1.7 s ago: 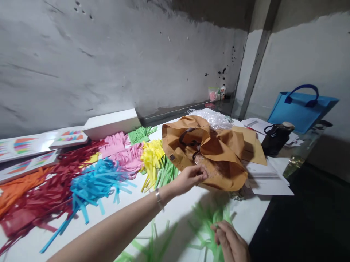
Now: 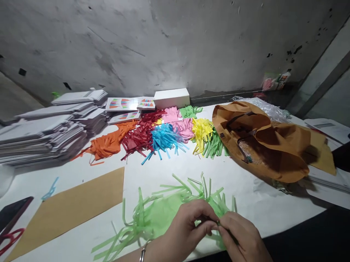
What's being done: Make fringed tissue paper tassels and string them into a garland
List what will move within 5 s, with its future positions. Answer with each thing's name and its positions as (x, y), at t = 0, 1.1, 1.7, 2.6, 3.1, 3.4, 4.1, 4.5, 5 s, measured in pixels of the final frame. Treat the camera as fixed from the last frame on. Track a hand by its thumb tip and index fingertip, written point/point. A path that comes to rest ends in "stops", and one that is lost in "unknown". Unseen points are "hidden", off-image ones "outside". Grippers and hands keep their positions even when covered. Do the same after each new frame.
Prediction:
light green tissue tassel: (220, 214) (188, 240) (128, 181) stops
light green fringed tissue sheet: (163, 213) (163, 213) (172, 219) (169, 225) (163, 229) (170, 228) (171, 230) (169, 232) (168, 234)
left hand: (218, 222)/(217, 227) outside (155, 242)/(159, 216) (152, 227)/(152, 232) (124, 231)/(136, 218) (158, 242)/(160, 241) (153, 232)/(153, 239) (157, 238)/(158, 238) (154, 240)/(158, 242)
right hand: (223, 226)/(222, 239) outside (184, 235)/(172, 232) (172, 225)/(169, 224) (174, 232)/(172, 241) (171, 236)/(168, 233) (175, 218)/(180, 224) (168, 232)/(165, 235) (173, 232)/(169, 237)

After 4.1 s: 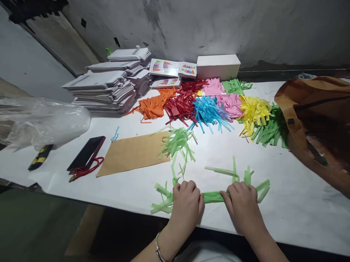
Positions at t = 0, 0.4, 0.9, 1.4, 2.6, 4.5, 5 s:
light green fringed tissue sheet: (213, 196) (213, 198) (212, 199) (216, 199) (214, 197) (310, 208) (312, 205)
left hand: (199, 193)/(199, 199) (207, 200)/(207, 200) (203, 200)/(206, 203) (202, 196)/(205, 200) (204, 193)/(206, 197) unknown
right hand: (225, 190)/(227, 196) (219, 199)/(214, 201) (225, 202)/(218, 203) (231, 202)/(227, 204) (225, 197)/(223, 199) (346, 215)/(322, 206) (341, 200)/(315, 198)

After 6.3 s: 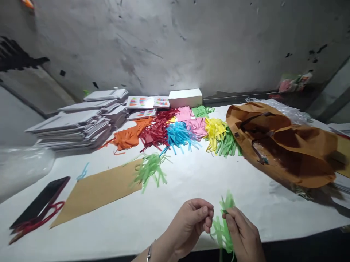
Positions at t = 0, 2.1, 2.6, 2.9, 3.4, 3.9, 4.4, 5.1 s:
light green fringed tissue sheet: (224, 226) (184, 230) (164, 195) (156, 180) (145, 162) hidden hidden hidden
left hand: (211, 207)/(212, 209) (176, 232)/(176, 240) unknown

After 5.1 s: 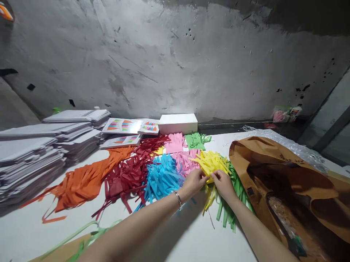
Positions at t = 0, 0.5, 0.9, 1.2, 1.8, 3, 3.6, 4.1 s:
left hand: (207, 178)/(205, 179) (209, 174)/(207, 173) (209, 176)/(208, 175) (210, 178)/(209, 177) (209, 176)/(208, 176) (208, 179)/(208, 178) (209, 178)/(210, 178) (206, 165)/(211, 166)
right hand: (209, 174)/(211, 174) (212, 179)/(210, 176) (208, 179)/(209, 175) (209, 179)/(211, 179) (208, 177)/(211, 178) (213, 174)/(217, 177) (219, 178)/(219, 175) (232, 161)/(232, 157)

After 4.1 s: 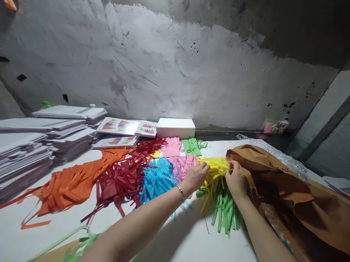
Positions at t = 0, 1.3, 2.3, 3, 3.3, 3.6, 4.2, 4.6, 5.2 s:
yellow fringed tissue sheet: (221, 167) hidden outside hidden outside outside outside outside outside
stack of yellow fringed tissue: (212, 172) (192, 139) (214, 170) stops
left hand: (204, 171)/(208, 171) (195, 120)/(194, 122) outside outside outside outside unknown

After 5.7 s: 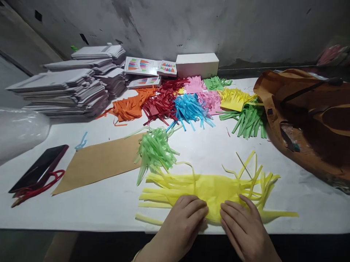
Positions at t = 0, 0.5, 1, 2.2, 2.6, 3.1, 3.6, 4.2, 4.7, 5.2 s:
yellow fringed tissue sheet: (212, 195) (213, 199) (216, 202) (214, 200) (213, 194) (212, 198) (213, 200) (207, 198) (206, 198) (213, 198)
left hand: (202, 218)/(212, 213) (201, 218)/(211, 216) (203, 200)/(205, 209) (202, 199)/(205, 203) (197, 184)/(196, 192) (200, 190)/(203, 192) (199, 194)/(199, 200) (197, 189)/(200, 194) (202, 192)/(202, 196) (197, 189)/(199, 195)
right hand: (226, 220)/(218, 215) (228, 219)/(219, 208) (236, 201)/(232, 199) (232, 202)/(224, 201) (226, 181)/(231, 190) (222, 194)/(218, 198) (233, 195)/(226, 198) (216, 197)/(211, 202) (211, 193)/(210, 203) (229, 191)/(226, 196)

